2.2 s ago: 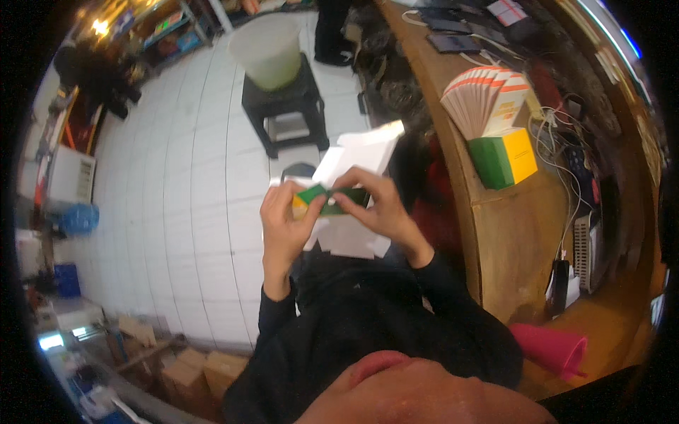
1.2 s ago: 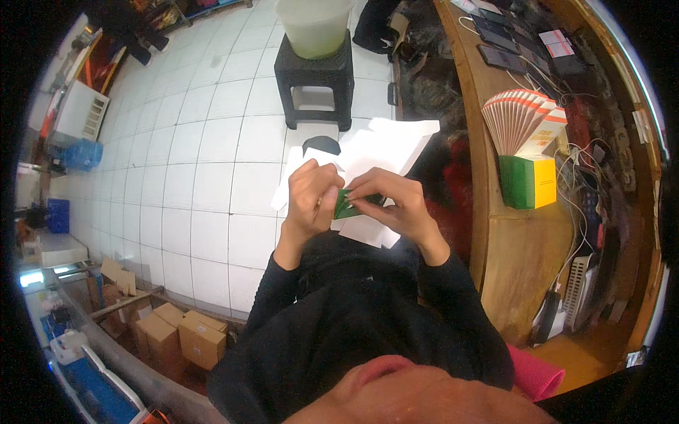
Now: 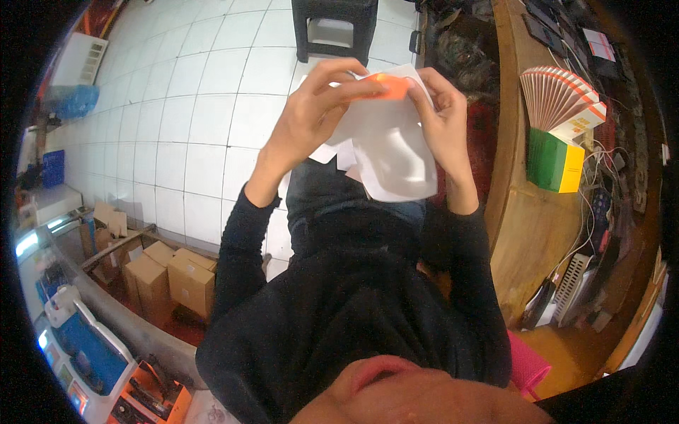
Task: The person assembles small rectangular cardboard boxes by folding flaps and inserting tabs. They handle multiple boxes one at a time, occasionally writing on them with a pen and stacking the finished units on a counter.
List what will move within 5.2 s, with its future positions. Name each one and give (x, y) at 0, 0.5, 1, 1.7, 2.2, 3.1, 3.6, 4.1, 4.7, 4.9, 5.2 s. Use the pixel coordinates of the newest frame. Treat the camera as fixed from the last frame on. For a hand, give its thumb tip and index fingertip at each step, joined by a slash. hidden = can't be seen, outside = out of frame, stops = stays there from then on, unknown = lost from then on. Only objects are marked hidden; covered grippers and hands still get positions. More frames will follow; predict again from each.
orange and white carton with green-yellow lid: (384, 132) (386, 141) (377, 151) (374, 130) (388, 129) (365, 152) (346, 102) (346, 110) (528, 154) (605, 167) (567, 130)
left hand: (359, 102)/(375, 86) (360, 121)/(358, 101) (355, 117)/(351, 96) (324, 81)/(324, 81) (358, 113)/(369, 104) (364, 149)/(366, 144) (325, 96)/(320, 63) (309, 67)/(318, 54) (511, 150)/(550, 160) (588, 149)/(626, 135) (557, 114)/(565, 75)
right hand: (404, 84)/(398, 83) (385, 109)/(383, 98) (374, 131)/(367, 113) (357, 142)/(352, 126) (396, 120)/(401, 110) (369, 157)/(367, 149) (395, 99)/(385, 82) (366, 105)/(365, 103) (497, 192)/(507, 123) (571, 177)/(602, 157) (529, 149)/(563, 131)

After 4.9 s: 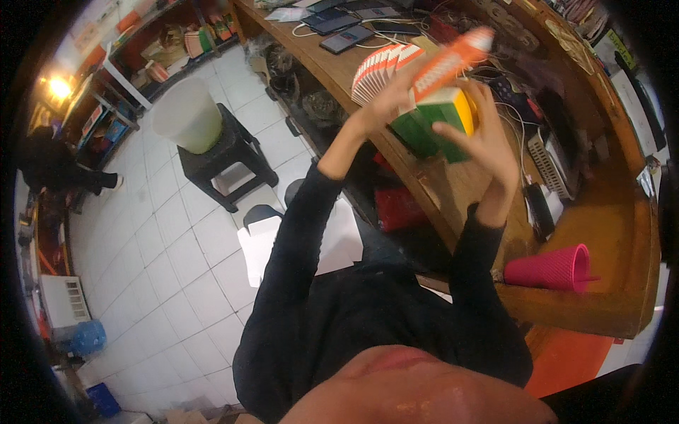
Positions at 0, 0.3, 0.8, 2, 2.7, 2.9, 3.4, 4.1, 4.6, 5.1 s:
orange and white carton with green-yellow lid: (446, 93) (414, 95) (440, 104) hidden hidden hidden hidden hidden hidden hidden
stack of flat white carton blanks: (302, 242) (302, 242) (292, 248) (533, 182) (510, 135) stops
left hand: (416, 106)/(432, 51) (390, 101)/(370, 66) (250, 254)/(238, 246) (379, 5)/(398, 6) outside outside (309, 3)/outside outside outside outside
right hand: (432, 135)/(442, 87) (410, 136)/(419, 94) (406, 117)/(447, 68) (552, 183)/(558, 171) outside outside outside outside outside outside

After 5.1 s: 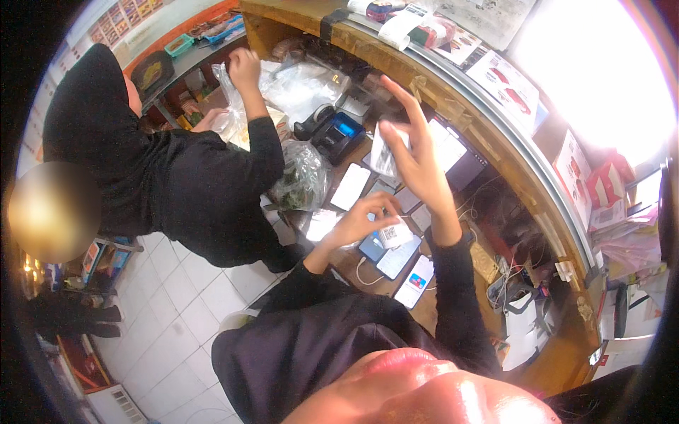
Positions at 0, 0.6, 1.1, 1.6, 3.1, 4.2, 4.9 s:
long printed receipt with QR code: (394, 233) (379, 225) (402, 211) (386, 178) (473, 127) (485, 159) hidden
short printed order slip: (386, 151) (361, 179) hidden hidden hidden (339, 310) outside
left hand: (394, 222)/(390, 218) (371, 214)/(369, 213) (393, 203)/(391, 203) (330, 173)/(319, 170) (330, 184)/(324, 175) (337, 305)/(317, 287) outside
right hand: (386, 133)/(392, 90) (385, 191)/(392, 174) (394, 216)/(395, 210) (419, 201)/(420, 198) (487, 117)/(490, 112) (387, 270)/(382, 266) outside

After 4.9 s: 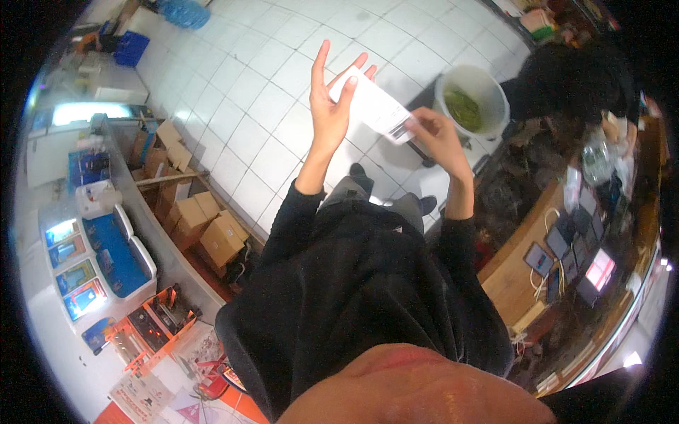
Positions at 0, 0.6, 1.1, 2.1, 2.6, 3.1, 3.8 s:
short printed order slip: (375, 105) (357, 11) outside outside outside outside outside
left hand: (365, 81)/(332, 44) (324, 25)/(320, 11) outside outside outside unknown
right hand: (408, 125)/(407, 116) outside outside unknown

